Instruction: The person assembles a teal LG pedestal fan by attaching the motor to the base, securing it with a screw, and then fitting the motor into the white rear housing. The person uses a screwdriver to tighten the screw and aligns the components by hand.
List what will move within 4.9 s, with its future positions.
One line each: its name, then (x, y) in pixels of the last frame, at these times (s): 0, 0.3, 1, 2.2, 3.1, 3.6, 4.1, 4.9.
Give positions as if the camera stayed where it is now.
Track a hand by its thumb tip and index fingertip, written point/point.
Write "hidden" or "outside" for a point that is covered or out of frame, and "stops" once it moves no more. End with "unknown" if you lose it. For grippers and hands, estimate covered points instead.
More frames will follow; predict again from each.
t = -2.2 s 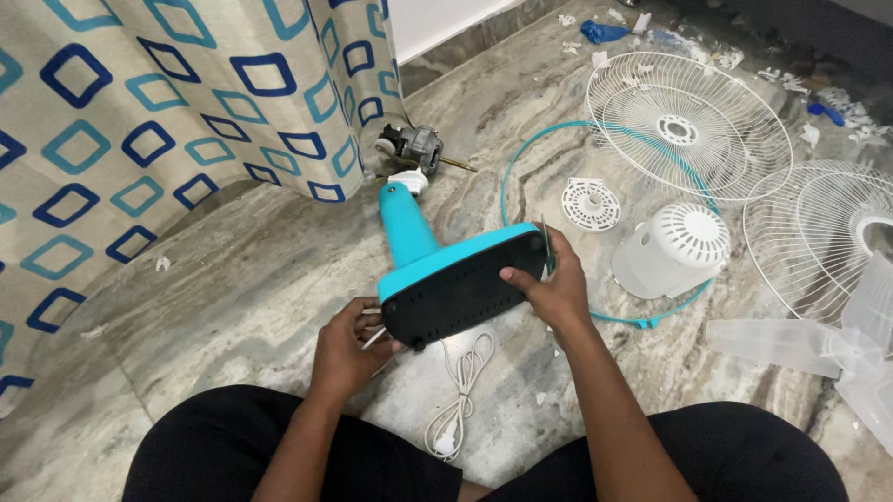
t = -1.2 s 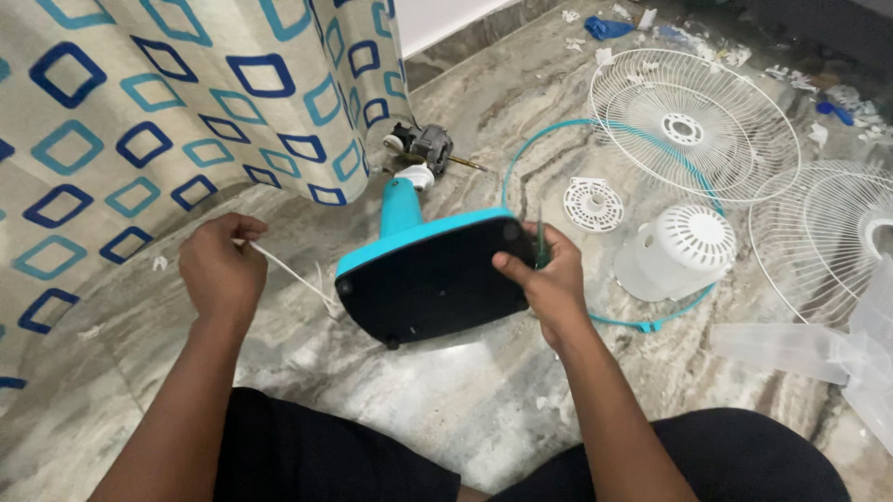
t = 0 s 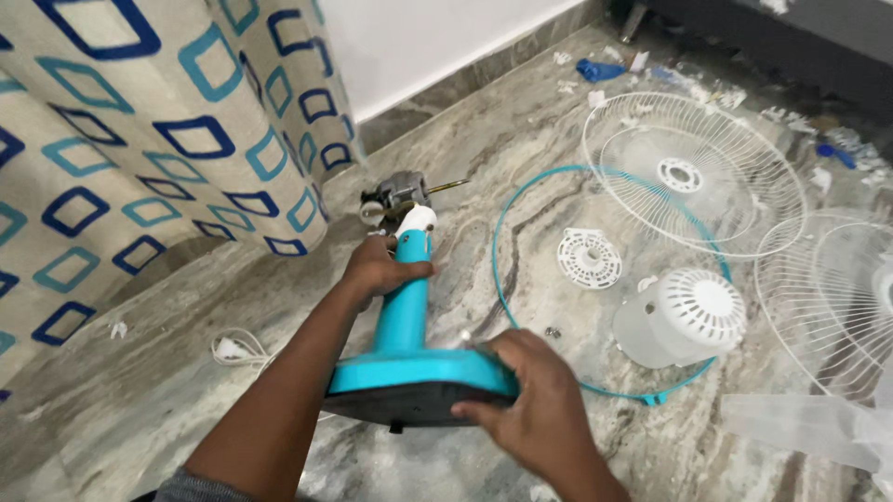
teal fan stand with motor: (402, 318) (403, 328) (436, 357) (433, 382) (380, 414) (393, 388) (377, 408) (393, 380)
green screwdriver: hidden hidden (561, 320) (552, 420) (444, 471) (549, 412) (506, 397) (482, 412)
left hand: (432, 272)/(398, 249) (437, 274)/(412, 260) (483, 328)/(466, 259) (455, 384)/(465, 301) (411, 403)/(376, 322) (411, 388)/(366, 311) (396, 392)/(387, 335) (413, 384)/(390, 332)
right hand: (455, 416)/(480, 362) (438, 441)/(457, 387) (544, 301)/(516, 317) (518, 346)/(520, 301) (416, 395)/(413, 334) (504, 395)/(516, 358) (498, 404)/(509, 390) (450, 388)/(479, 371)

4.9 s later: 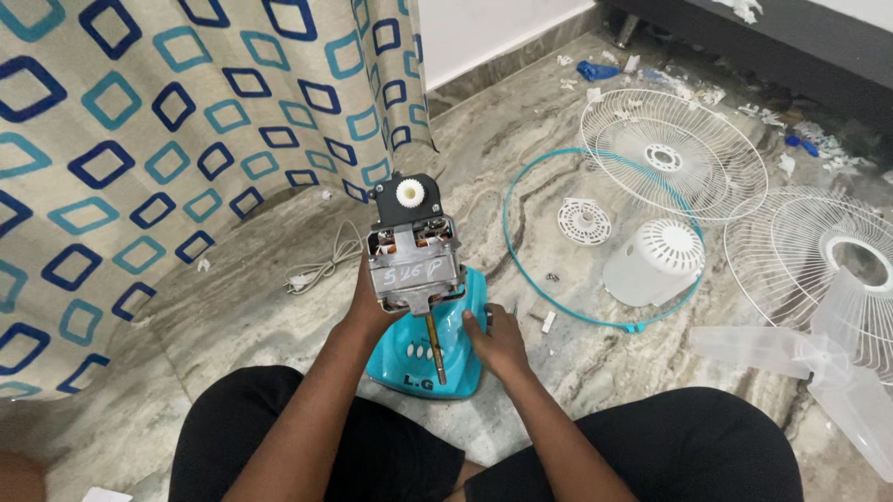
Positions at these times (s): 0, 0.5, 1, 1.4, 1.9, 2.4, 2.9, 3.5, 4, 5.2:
teal fan stand with motor: (420, 296) (420, 296) (419, 293) (421, 291) (421, 289) (419, 293) (423, 292) (418, 297) (419, 282) (471, 281)
green screwdriver: (491, 322) (514, 324) (517, 320) (522, 315) (525, 302) (595, 368) (589, 366) (579, 364) stops
white wing-head screw: (547, 321) (547, 321) (547, 321) (547, 321) (547, 321) (547, 321) (543, 317) (517, 316) (491, 315) (574, 249)
left hand: (440, 284)/(424, 244) (436, 285)/(412, 239) (432, 277)/(421, 245) (433, 282)/(423, 250) (434, 279)/(424, 244) (431, 275)/(428, 238) (422, 301)/(414, 255) (422, 234)/(357, 171) (356, 219)/(352, 186) (303, 291)/(332, 285)
right hand: (464, 313)/(487, 305) (461, 331)/(468, 341) (460, 334)/(462, 341) (468, 337)/(486, 339) (516, 334)/(519, 324) (594, 362)/(601, 363) (544, 320)/(559, 311) (473, 322)/(486, 330) (447, 323)/(486, 318) (553, 301)/(589, 256)

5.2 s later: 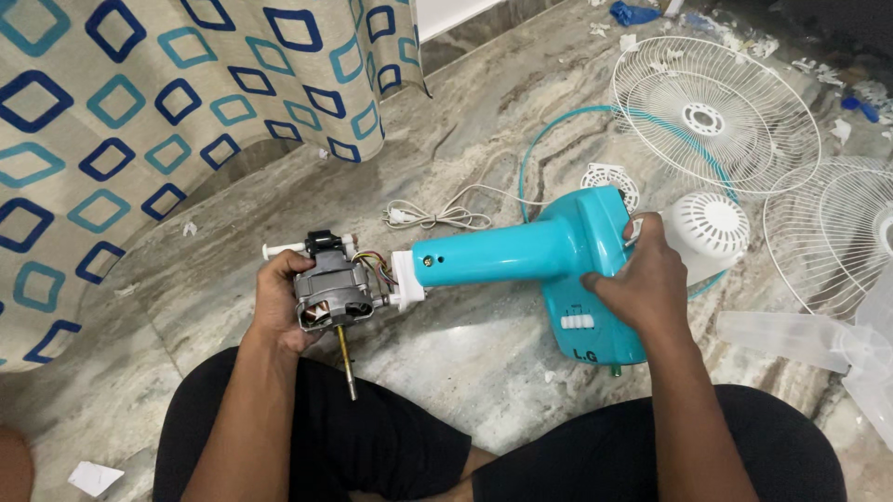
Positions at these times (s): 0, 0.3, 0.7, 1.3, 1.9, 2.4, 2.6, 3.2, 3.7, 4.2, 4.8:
teal fan stand with motor: (495, 255) (496, 258) (503, 262) (512, 269) (504, 266) (498, 255) (497, 256) (489, 255) (470, 243) (461, 232) (465, 232)
white wing-head screw: (632, 231) (622, 230) (616, 233) (629, 245) (560, 257) (487, 247) (475, 243) (485, 236) (478, 226) (467, 204) (425, 231)
left hand: (306, 257)/(338, 251) (319, 261)/(337, 254) (351, 254)/(358, 270) (380, 285)/(373, 282) (424, 303)/(408, 230) (430, 302)/(437, 259) (433, 294)/(442, 251) (420, 297)/(432, 247) (393, 291)/(400, 247) (391, 285)/(400, 227) (390, 284)/(400, 222)
right hand: (586, 281)/(632, 234) (588, 278)/(625, 233) (587, 279)/(615, 235) (588, 286)/(620, 242) (528, 264)/(558, 252) (485, 266)/(492, 262) (474, 264)/(479, 255) (487, 295)/(498, 239) (472, 281)/(495, 244) (464, 262)/(488, 227) (437, 261)/(450, 240)

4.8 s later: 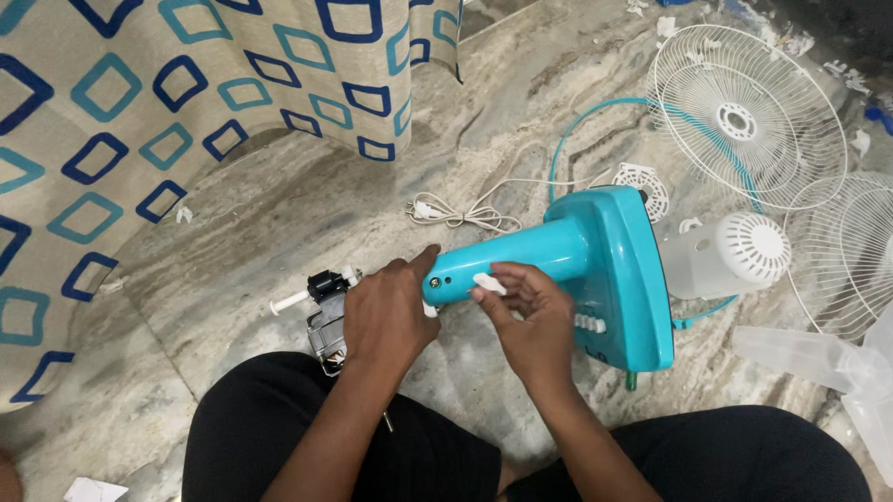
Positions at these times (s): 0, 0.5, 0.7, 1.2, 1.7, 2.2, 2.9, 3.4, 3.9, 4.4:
white wing-head screw: (490, 283) (465, 279) (458, 285) (445, 282) (443, 280) (450, 279) stops
right hand: (476, 292)/(489, 269) (456, 287)/(466, 270) (448, 291)/(456, 273) (439, 292)/(446, 274) (441, 296)/(447, 279) (435, 294)/(443, 272) (433, 289)/(455, 266) (433, 301)/(468, 293) (428, 300)/(465, 253) (432, 307)/(444, 279)

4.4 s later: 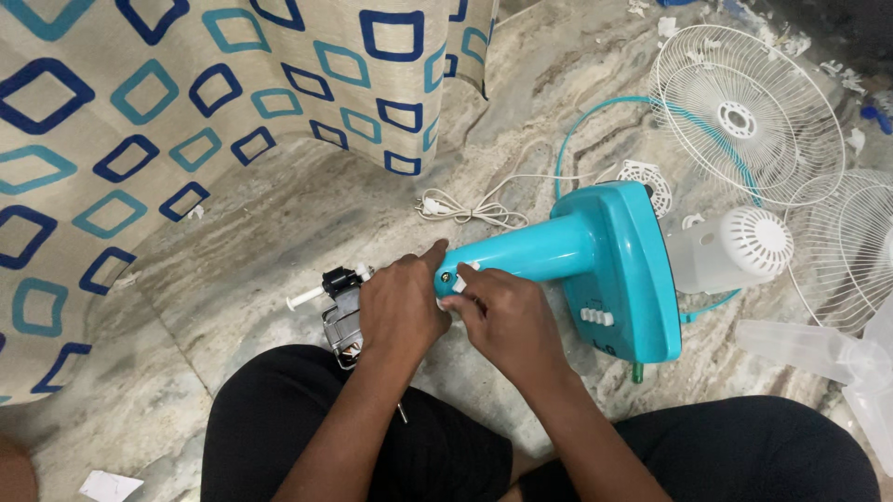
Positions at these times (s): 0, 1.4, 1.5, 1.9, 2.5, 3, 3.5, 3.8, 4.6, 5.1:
right hand: (444, 300)/(456, 273) (500, 300)/(488, 250) (497, 302)/(483, 252) (500, 300)/(481, 258) (494, 294)/(482, 254) (495, 297)/(481, 246) (459, 299)/(450, 278) (452, 293)/(462, 265) (441, 292)/(474, 256) (456, 297)/(450, 264)

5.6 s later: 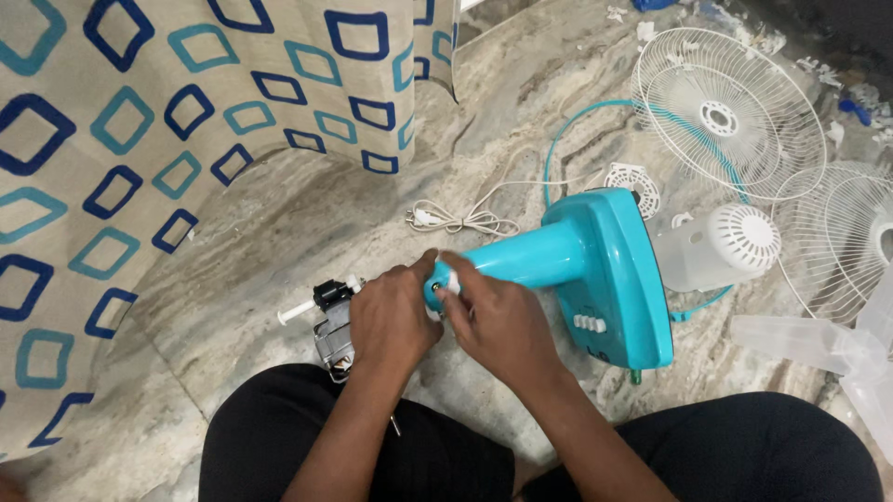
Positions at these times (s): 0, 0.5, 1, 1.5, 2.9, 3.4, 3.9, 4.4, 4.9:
right hand: (441, 298)/(444, 259) (437, 294)/(458, 261) (451, 303)/(444, 268) (446, 291)/(450, 246) (435, 292)/(470, 284) (438, 289)/(472, 299) (442, 307)/(471, 293) (450, 290)/(441, 260) (440, 305)/(452, 270)

